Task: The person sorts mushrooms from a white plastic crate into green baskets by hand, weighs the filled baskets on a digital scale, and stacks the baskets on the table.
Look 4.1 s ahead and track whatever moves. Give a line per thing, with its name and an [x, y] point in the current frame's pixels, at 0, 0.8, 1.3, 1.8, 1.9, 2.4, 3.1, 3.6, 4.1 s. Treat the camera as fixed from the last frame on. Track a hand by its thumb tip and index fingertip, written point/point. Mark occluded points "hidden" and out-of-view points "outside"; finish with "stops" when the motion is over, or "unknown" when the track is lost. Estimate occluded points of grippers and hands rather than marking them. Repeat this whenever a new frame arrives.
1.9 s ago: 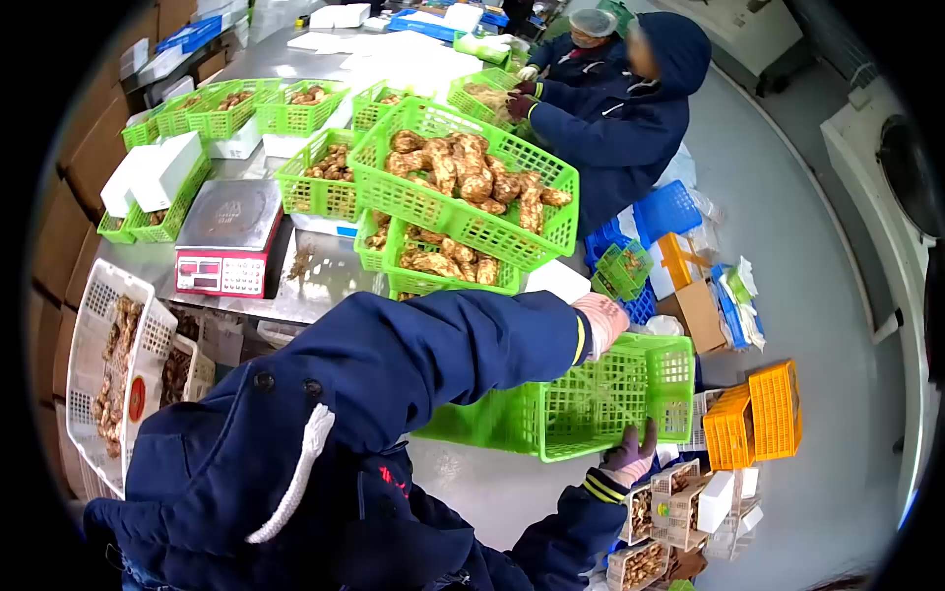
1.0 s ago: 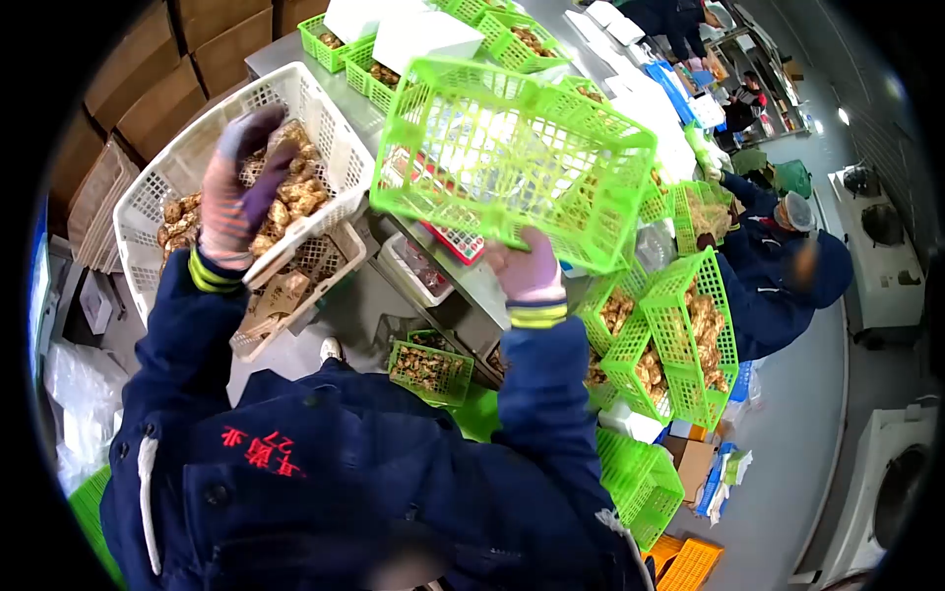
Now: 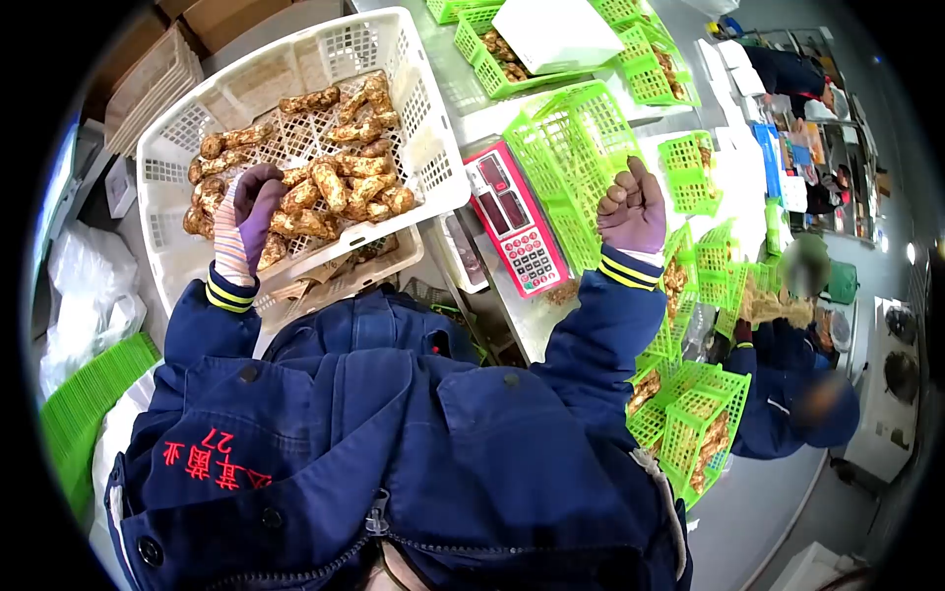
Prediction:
handful of brown mushrooms: hidden [208, 216] [210, 202] [186, 222] [189, 221] [177, 216] [204, 196] [589, 111] [582, 155]
left hand: [275, 187]/[274, 172] [159, 217]/[165, 211] [171, 206]/[189, 188] [177, 210]/[186, 208] [175, 210]/[190, 205] [164, 218]/[163, 206] [188, 188]/[211, 165] [612, 110]/[611, 101] [538, 72]/[547, 68]
right hand: [651, 179]/[632, 160] [279, 182]/[273, 157] [211, 180]/[213, 177] [289, 188]/[282, 165] [271, 166]/[275, 154] [241, 166]/[243, 152] [244, 150]/[243, 155] [618, 127]/[606, 108] [618, 165]/[624, 153]

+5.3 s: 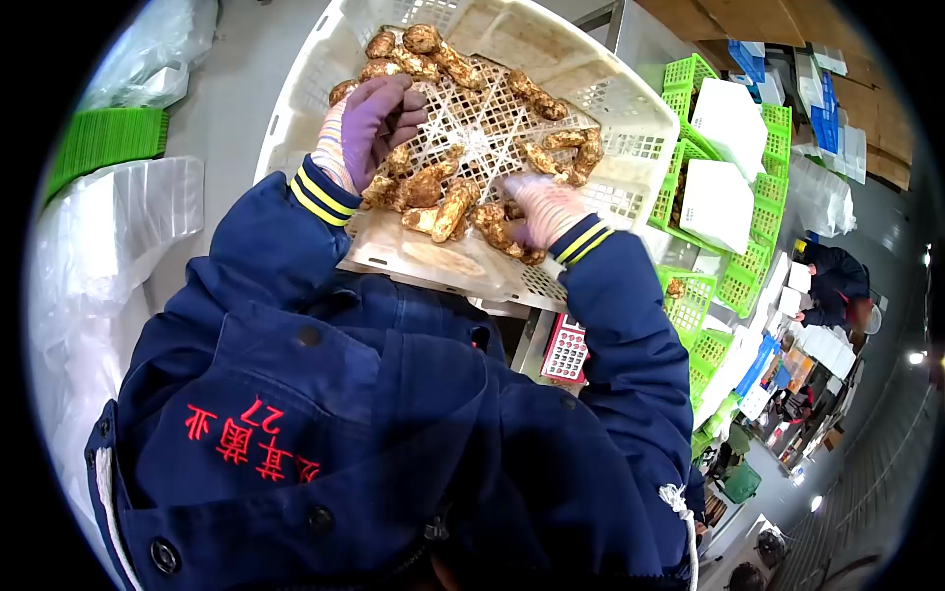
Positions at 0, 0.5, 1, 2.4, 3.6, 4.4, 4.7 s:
handful of brown mushrooms: hidden hidden [528, 170] [433, 172] [350, 33] [327, 26] [346, 25]
brown mushroom: hidden hidden hidden hidden [375, 190] [370, 191] [449, 148]
left hand: [396, 85]/[407, 80] [400, 88]/[415, 83] [409, 95]/[417, 92] [438, 129]/[462, 103] [335, 27]/[373, 0] [293, 23]/outside [311, 31]/outside
right hand: [512, 220]/[501, 183] [541, 202]/[558, 182] [519, 192]/[541, 154] [519, 101]/[524, 86] [407, 13]/outside [364, 203]/[353, 172] [452, 144]/[462, 120]

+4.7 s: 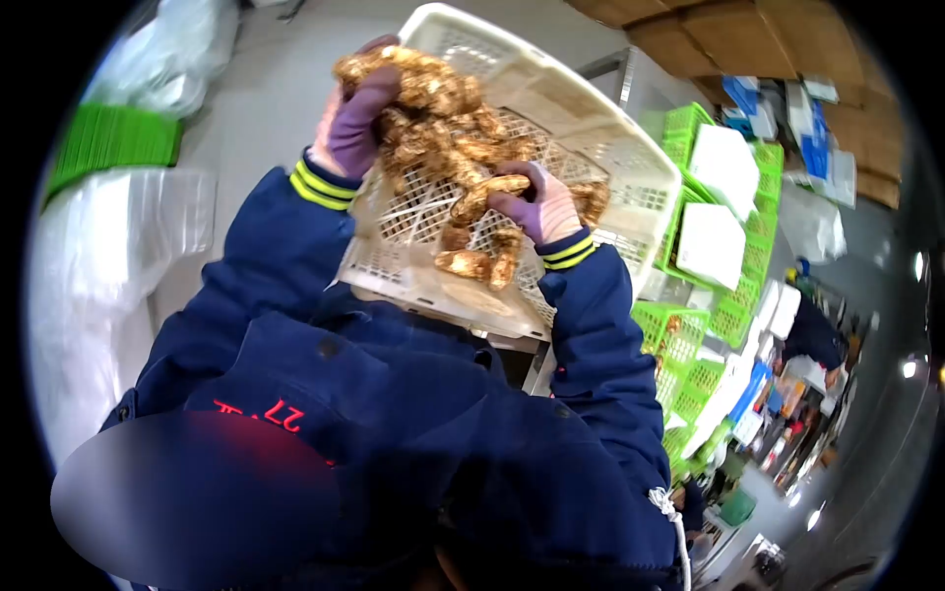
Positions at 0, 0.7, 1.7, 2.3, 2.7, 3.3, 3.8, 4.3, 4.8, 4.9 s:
handful of brown mushrooms: [413, 81] [708, 323] hidden hidden hidden hidden hidden hidden hidden hidden
brown mushroom: [484, 199] [670, 354] hidden hidden hidden hidden hidden hidden hidden hidden
handful of brown mushrooms: hidden hidden hidden hidden hidden [462, 161] [456, 148] [350, 127] [345, 121] [345, 119]
left hand: [383, 82]/[391, 49] [717, 327]/[719, 300] [504, 133]/[501, 106] [474, 154]/[471, 142] [446, 140]/[436, 129] [448, 149]/[456, 135] [460, 144]/[478, 130] [327, 114]/[380, 83] [326, 106]/[363, 77] [328, 106]/[365, 78]
right hand: [493, 200]/[500, 176] [664, 383]/[678, 385] [683, 325]/[690, 313] [596, 246]/[599, 242] [592, 183]/[590, 177] [491, 260]/[514, 217] [502, 184]/[498, 135] [464, 182]/[472, 156] [471, 159]/[479, 140] [462, 144]/[470, 125]

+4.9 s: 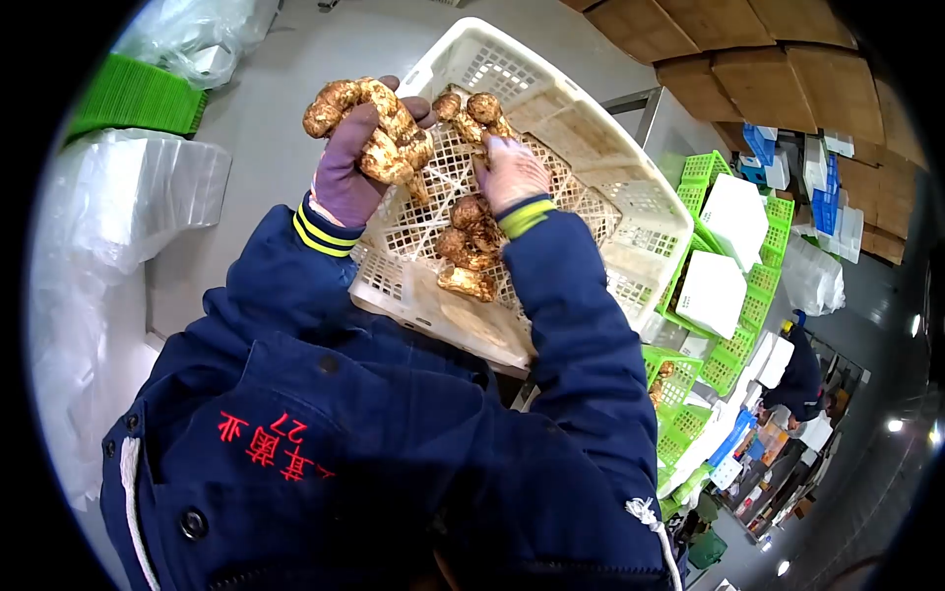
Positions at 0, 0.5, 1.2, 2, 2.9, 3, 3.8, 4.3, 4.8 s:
handful of brown mushrooms: [372, 127] [399, 135] [505, 187] [435, 142] [664, 381] [675, 403] hidden hidden hidden
small bunch of brown mushrooms: hidden hidden hidden [501, 167] [678, 425] [676, 441] hidden hidden hidden
left hand: [357, 111]/[398, 87] [403, 128]/[432, 106] [496, 165]/[541, 155] [456, 130]/[472, 119] [683, 382]/[680, 384] [690, 407]/[687, 403] [544, 245]/[549, 230] [435, 137]/[434, 125] [450, 148]/[461, 146]
right hand: [483, 167]/[493, 148] [483, 153]/[500, 143] [628, 212]/[622, 186] [524, 176]/[532, 151] [661, 432]/[671, 418] [661, 440]/[672, 428] [643, 324]/[649, 305] [532, 211]/[553, 187] [495, 184]/[498, 159]

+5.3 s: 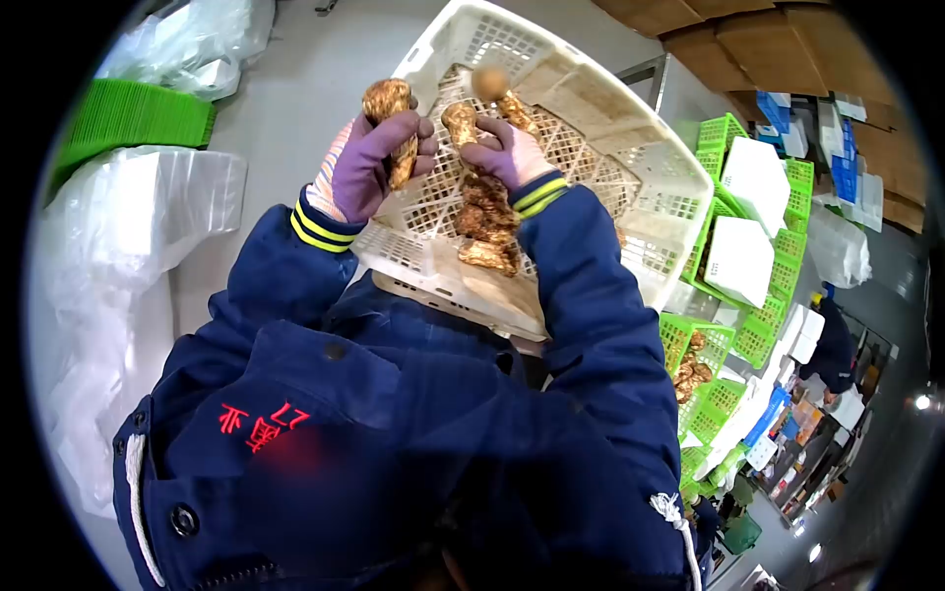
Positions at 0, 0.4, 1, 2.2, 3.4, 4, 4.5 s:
white plastic crate: [529, 170] [529, 170] [527, 185] [533, 175] [533, 175] [533, 175] [513, 186]
pair of brown mushrooms: [393, 127] [584, 203] [485, 178] hidden hidden hidden hidden
left hand: [403, 114]/[420, 105] [562, 187]/[580, 188] [483, 207]/[494, 165] [467, 123]/[462, 109] [501, 179]/[506, 142] [420, 269]/[437, 236] [386, 124]/[403, 136]
right hand: [465, 157]/[473, 127] [575, 227]/[592, 190] [620, 305]/[626, 286] [590, 177]/[602, 157] [521, 375]/[516, 380] [508, 357]/[515, 333] [471, 281]/[474, 281]

